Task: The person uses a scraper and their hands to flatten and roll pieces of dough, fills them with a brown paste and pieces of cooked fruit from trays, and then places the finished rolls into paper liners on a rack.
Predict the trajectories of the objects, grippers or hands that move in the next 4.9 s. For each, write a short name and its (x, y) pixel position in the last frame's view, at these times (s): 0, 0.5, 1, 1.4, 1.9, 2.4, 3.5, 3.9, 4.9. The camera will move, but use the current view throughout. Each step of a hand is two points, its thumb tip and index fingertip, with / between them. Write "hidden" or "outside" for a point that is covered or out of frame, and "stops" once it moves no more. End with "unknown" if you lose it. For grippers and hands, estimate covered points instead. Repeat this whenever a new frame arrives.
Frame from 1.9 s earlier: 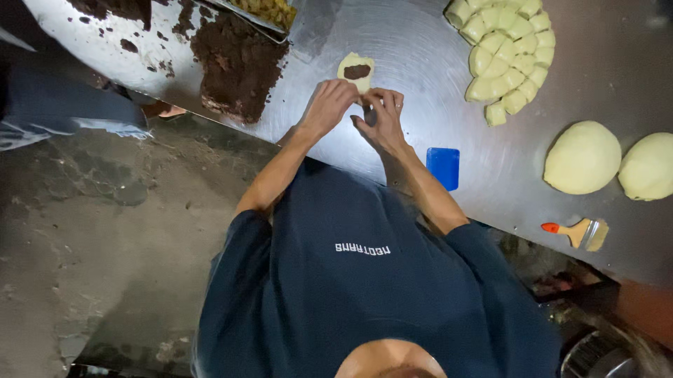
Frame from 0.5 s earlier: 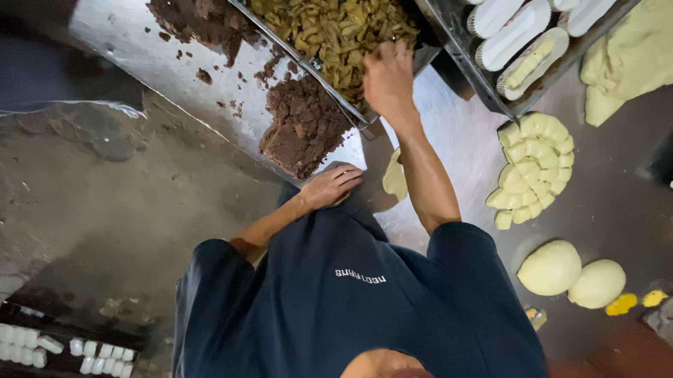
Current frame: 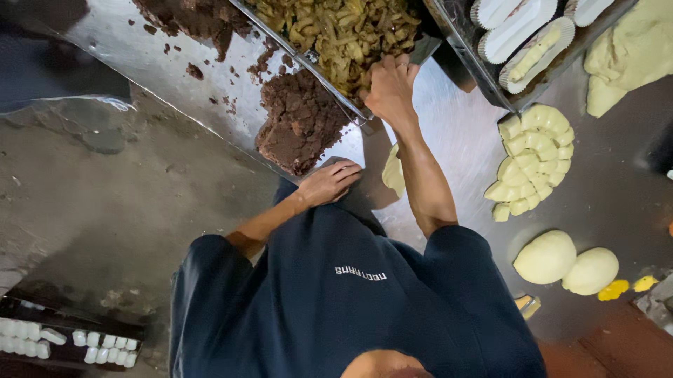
cooked fruit piece: hidden hidden hidden (356, 77) (388, 91) (444, 175) (459, 175) (459, 172) (437, 160)
left hand: (346, 190)/(357, 175) (346, 184)/(356, 175) (345, 182)/(354, 174) (342, 182)/(353, 175) (345, 181)/(353, 173) (411, 160)/(420, 151) (431, 164)/(433, 156) (428, 164)/(433, 156) (418, 153)/(420, 146)
right hand: (363, 95)/(372, 82) (356, 94)/(361, 66) (358, 76)/(363, 70) (352, 79)/(357, 67) (394, 81)/(391, 80) (452, 167)/(445, 164) (436, 170)/(441, 162) (437, 169)/(442, 163) (427, 155)/(429, 151)

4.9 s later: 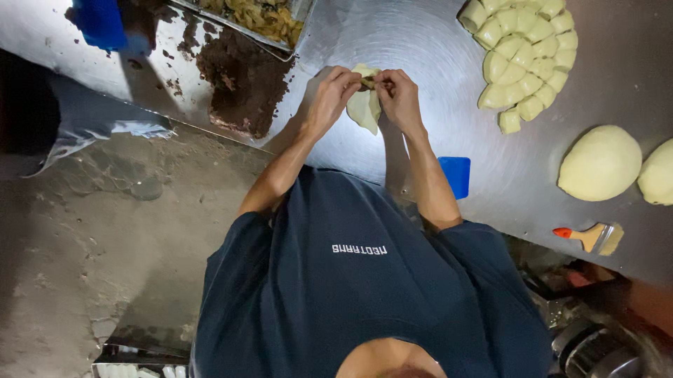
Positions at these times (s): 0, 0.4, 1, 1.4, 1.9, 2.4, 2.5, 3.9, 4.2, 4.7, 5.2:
dough piece with filling: (364, 100) (364, 100) (360, 72) (363, 70) (365, 91) (364, 95) (363, 92) (367, 44) (364, 55) (362, 56) (358, 62)
cooked fruit piece: (367, 82) (362, 78) (364, 60) (364, 60) (366, 72) (363, 71) (362, 68) hidden hidden hidden hidden
left hand: (358, 85)/(359, 76) (352, 90)/(353, 73) (349, 97)/(352, 91) (340, 130)/(347, 108) (349, 74)/(349, 61) (357, 54)/(356, 53) (358, 52)/(357, 48) (357, 66)/(361, 50) (356, 83)/(362, 68) stops
right hand: (377, 85)/(378, 79) (380, 79)/(378, 68) (370, 105)/(370, 96) (387, 136)/(379, 108) (390, 89)/(384, 74) (376, 63)/(373, 58) (374, 59)/(374, 56) (376, 59)/(375, 42) (369, 75)/(369, 59) (371, 71)/(370, 60) (370, 77)/(369, 66)

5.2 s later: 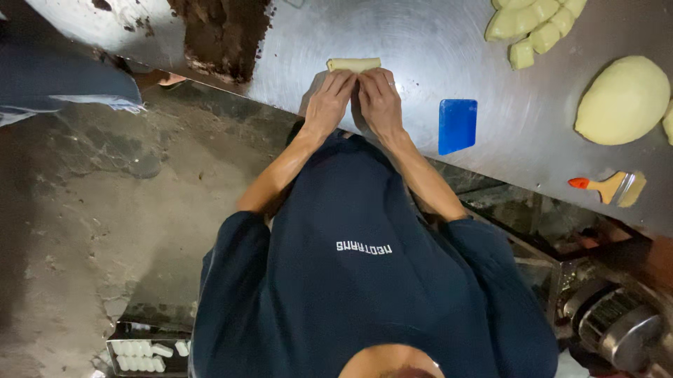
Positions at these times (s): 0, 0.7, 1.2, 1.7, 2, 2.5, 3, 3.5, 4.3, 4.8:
dough piece with filling: (353, 65) (356, 65) (366, 77) (370, 90) (349, 107) (330, 110) (315, 105) (350, 96) outside outside
blue plastic scraper: (457, 126) (457, 126) (457, 126) (419, 118) (384, 107) (353, 112) (327, 104) (423, 104) stops
left hand: (348, 92)/(354, 75) (353, 81)/(358, 51) (370, 81)/(368, 56) (377, 96)/(375, 76) (360, 110)/(362, 93) (340, 114)/(340, 98) (320, 106)/(320, 93) (350, 110)/(359, 92) (324, 71)/(319, 44) (323, 70)/(322, 52)
right hand: (363, 86)/(361, 75) (364, 54)/(370, 28) (428, 84)/(448, 68) (416, 106)/(427, 107) (388, 82)/(396, 86) (361, 88)/(370, 89) (335, 78)/(344, 78) (446, 85)/(468, 77) outside outside

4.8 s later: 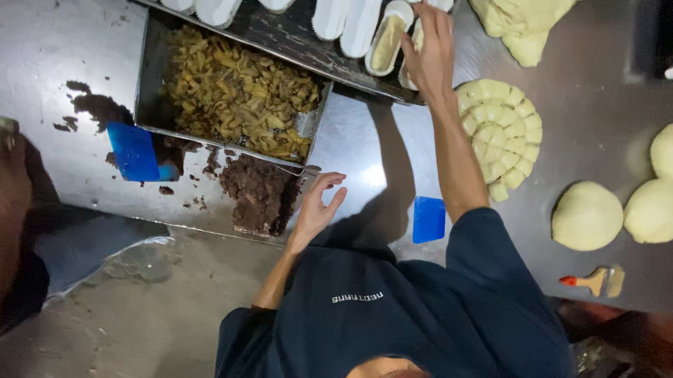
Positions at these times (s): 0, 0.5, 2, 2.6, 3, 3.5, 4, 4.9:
pale dough piece: (498, 191) (498, 191) (407, 234) (393, 215) (395, 183) (375, 193) (372, 194) (368, 200)
blue plastic scraper: (429, 219) (442, 204) (475, 244) stops
left hand: (344, 189)/(342, 176) (373, 189)/(376, 178) (393, 215)/(388, 206) (353, 186)/(365, 181) (338, 200)/(345, 193) (361, 192)/(359, 170) (362, 188)/(361, 164) (366, 214)/(364, 189)
right hand: (408, 42)/(417, 13) (419, 219)/(423, 205) (414, 192)/(399, 198) (414, 187)/(399, 189) (388, 191)/(398, 174) (372, 201)/(373, 177) (365, 188)/(366, 164) (323, 201)/(312, 186)

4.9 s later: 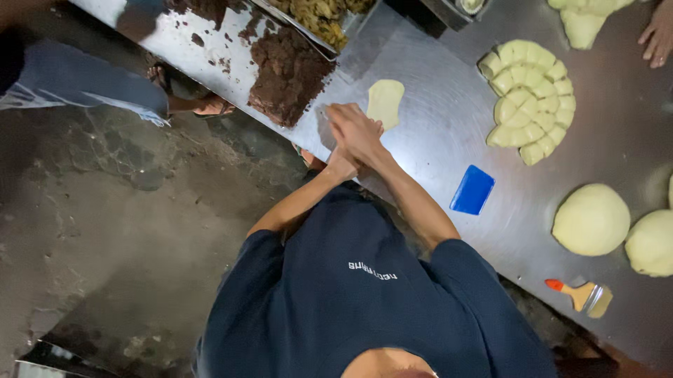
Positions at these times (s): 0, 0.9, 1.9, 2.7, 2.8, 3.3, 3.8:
pale dough piece: (385, 103) (385, 103) (385, 103) (387, 114) (388, 121) (389, 130) (389, 130)
small lump of brown paste: hidden (317, 86) (384, 109) (390, 107) stops
left hand: (372, 158)/(377, 131) (372, 164)/(376, 144) (368, 164)/(378, 141) (366, 151)/(378, 141) (363, 160)/(374, 148) (355, 158)/(362, 147) (355, 153)/(362, 145)
right hand: (335, 124)/(329, 105) (320, 83)/(318, 76) (397, 117)/(388, 99) (390, 160)/(386, 143) (396, 167)/(388, 148) (372, 29)/outside (356, 49)/(355, 42)

